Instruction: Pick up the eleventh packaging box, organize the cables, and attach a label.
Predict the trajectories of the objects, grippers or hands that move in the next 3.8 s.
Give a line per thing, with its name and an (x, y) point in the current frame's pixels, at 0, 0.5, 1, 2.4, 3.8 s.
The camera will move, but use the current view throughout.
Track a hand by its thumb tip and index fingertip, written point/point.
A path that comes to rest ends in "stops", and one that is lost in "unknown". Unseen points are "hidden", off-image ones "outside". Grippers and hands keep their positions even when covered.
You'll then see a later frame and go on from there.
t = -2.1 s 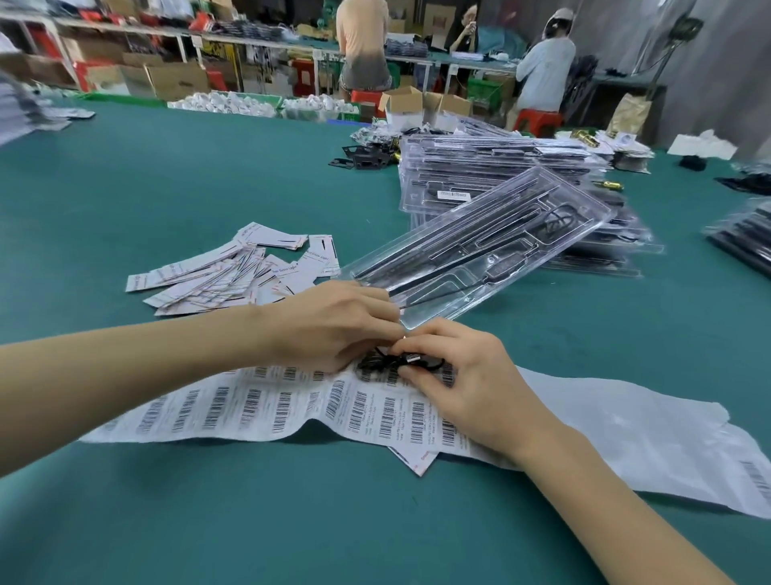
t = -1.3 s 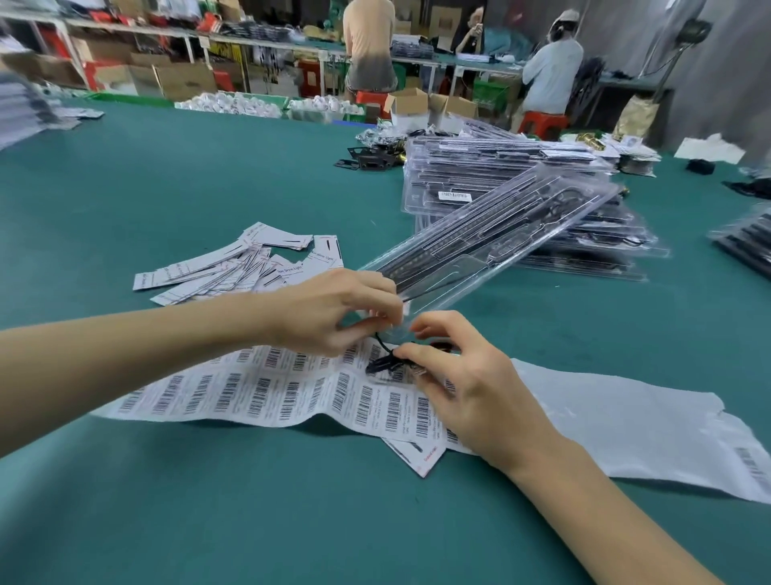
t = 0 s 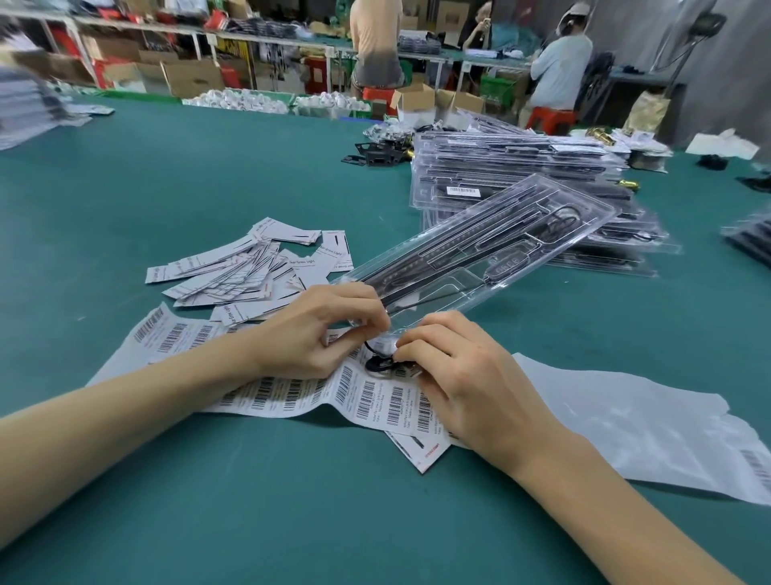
clear plastic blister box: (477, 256) (479, 259) (477, 255) (479, 237) (503, 294)
bundled black cable: (385, 363) (384, 364) (397, 358) (385, 315) (415, 317)
left hand: (380, 327)/(383, 334) (377, 328)/(381, 334) (387, 342)/(387, 331) (380, 322)/(363, 310) (390, 323)/(409, 313)
right hand: (423, 361)/(404, 355) (425, 371)/(410, 366) (411, 362)/(394, 350) (405, 306)/(385, 309) (455, 335)/(418, 303)

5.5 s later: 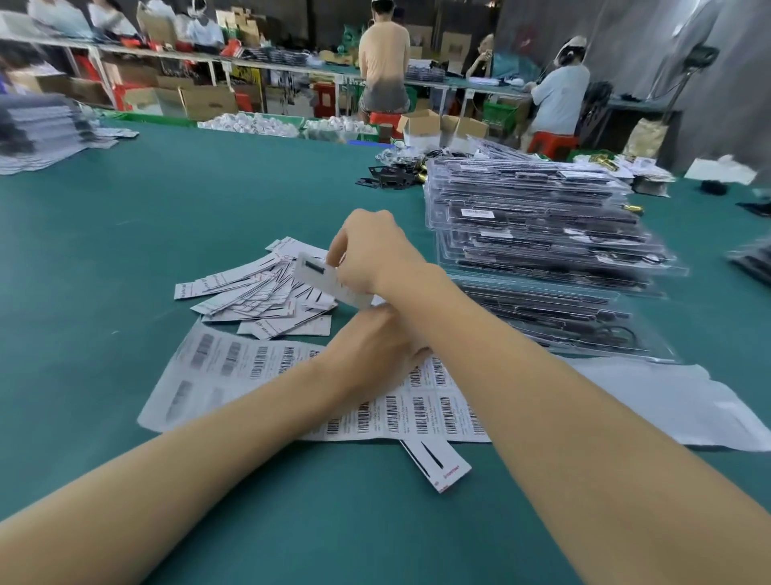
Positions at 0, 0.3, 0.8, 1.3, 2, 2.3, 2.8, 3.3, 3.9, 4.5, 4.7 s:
clear plastic blister box: (520, 316) (541, 318) (522, 314) (517, 314) (520, 313) (519, 307) (520, 307) (519, 307) (529, 309) stops
bundled black cable: hidden hidden hidden hidden (442, 342) (434, 338) (422, 332) stops
white printed paper card: (328, 280) (386, 258) (445, 334) (439, 329) (442, 322) (442, 314) (446, 317) (446, 315) (460, 315) stops
left hand: (427, 336)/(419, 335) (430, 343)/(433, 348) (430, 344)/(440, 339) (428, 340)/(440, 335) (447, 339)/(432, 348) (436, 346)/(445, 337) (409, 316)/(387, 288) (393, 315)/(400, 304) (394, 329)/(417, 326) (397, 339)/(415, 330) (399, 322)/(397, 295)
right hand: (349, 261)/(329, 260) (415, 257)/(404, 243) (478, 347)/(470, 333) (472, 338)/(463, 328) (457, 347)/(449, 346) (445, 354)/(436, 310) (441, 357)/(430, 303) (442, 359)/(431, 300) (441, 360)/(430, 305) (441, 365)/(430, 313) (442, 366)/(430, 312)

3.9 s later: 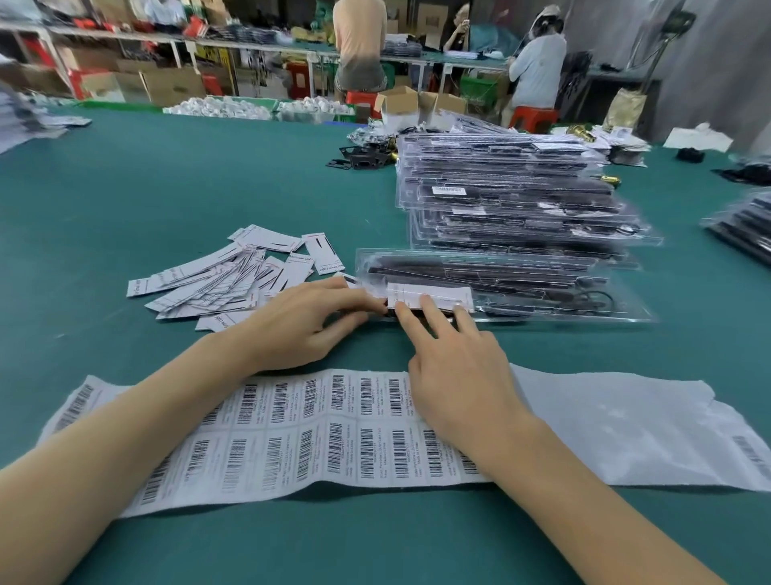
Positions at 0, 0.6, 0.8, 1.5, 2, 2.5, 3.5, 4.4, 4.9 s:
clear plastic blister box: (500, 287) (499, 286) (502, 285) (501, 287) (501, 285) (506, 280) (520, 283) (496, 248) (456, 186)
left hand: (362, 315)/(387, 310) (365, 325)/(385, 314) (366, 307)/(363, 279) (379, 322)/(377, 303) (378, 324)/(374, 307) (377, 289)/(370, 300) (361, 307)/(359, 299) (311, 226)/(328, 262) (411, 258)/(411, 276)
right hand: (411, 345)/(399, 288) (412, 349)/(400, 296) (414, 350)/(399, 295) (413, 329)/(405, 305) (424, 320)/(420, 299) (447, 322)/(437, 307) (442, 316)/(433, 306) (477, 261)/(469, 226) (469, 150)/(476, 160)

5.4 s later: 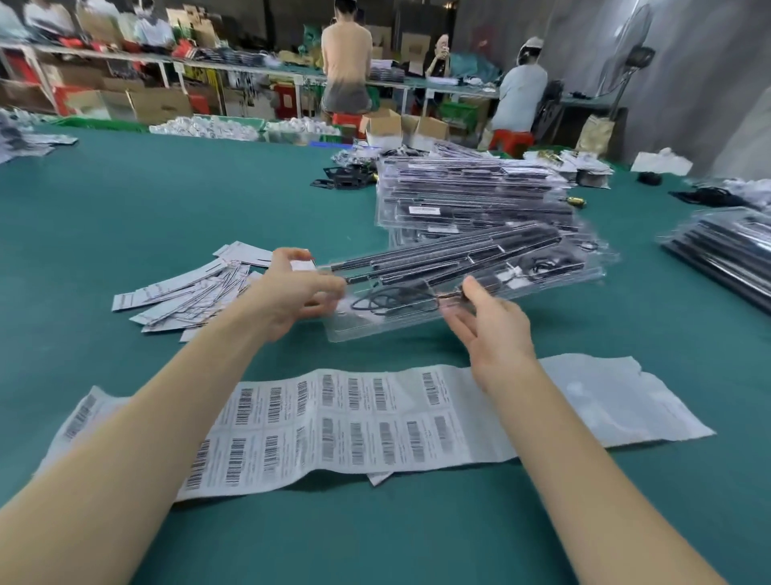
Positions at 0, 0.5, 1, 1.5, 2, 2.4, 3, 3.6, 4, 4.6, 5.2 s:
clear plastic blister box: (458, 280) (417, 306) stops
long sheet of barcode labels: (404, 420) (404, 420) (408, 408) (388, 359) (391, 362) (391, 365) (397, 371) stops
small barcode sticker: (432, 387) (432, 387) (432, 387) (418, 323) (415, 327) (419, 327) (424, 337) (423, 296) (376, 275) (352, 277) (344, 294)
left hand: (343, 287)/(317, 261) (356, 259)/(350, 253) (426, 383)/(421, 364) (394, 310)/(403, 314) (408, 307)/(413, 312) (412, 310)/(415, 317) (415, 317)/(417, 322) (437, 315)/(418, 287) (364, 268)/(362, 270) (346, 270)/(346, 275) (351, 335)/(334, 294)
right hand: (465, 281)/(470, 295) (445, 288)/(444, 334) (456, 272)/(441, 308) (423, 313)/(429, 312) (405, 311)/(410, 311) (411, 318)/(411, 318) (420, 322)/(421, 327) (439, 285)/(439, 288) (397, 251)/(400, 272) (366, 276)/(370, 275) (361, 295)/(365, 296)

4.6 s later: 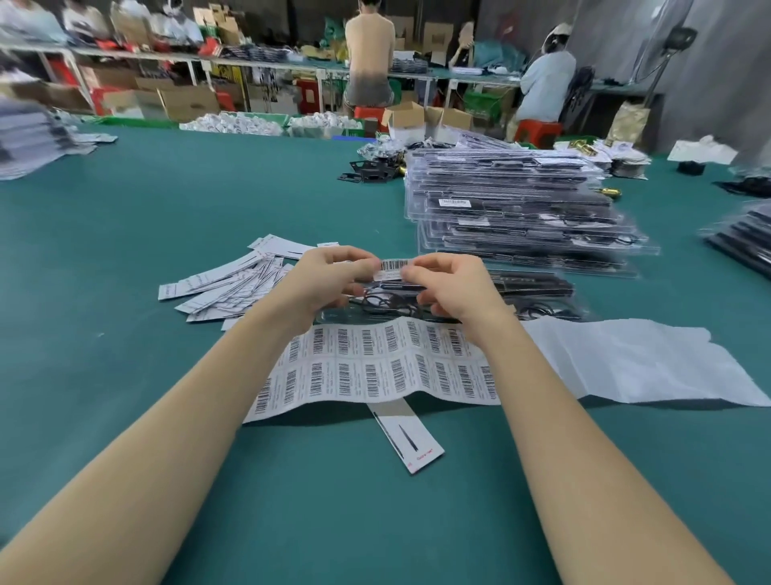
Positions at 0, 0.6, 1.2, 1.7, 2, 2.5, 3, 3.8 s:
clear plastic blister box: (482, 296) (482, 296) (482, 296) (482, 296) (482, 296) (482, 296) (458, 285) (522, 196)
small barcode sticker: (390, 269) (382, 286) (372, 294) (377, 298) (383, 298) (382, 301) (376, 295) (391, 221)
left hand: (381, 263)/(380, 267) (385, 327)/(367, 286) (381, 308)/(368, 285) (371, 298)/(368, 293) (367, 297)/(368, 297) (368, 297)/(363, 301) (344, 274)/(319, 292) (348, 216)/(365, 222)
right hand: (400, 268)/(404, 267) (394, 287)/(399, 288) (385, 293)/(387, 291) (389, 297)/(390, 295) (372, 296)/(379, 269) (392, 317)/(397, 293) (536, 291)/(568, 294) (474, 285)/(489, 320)

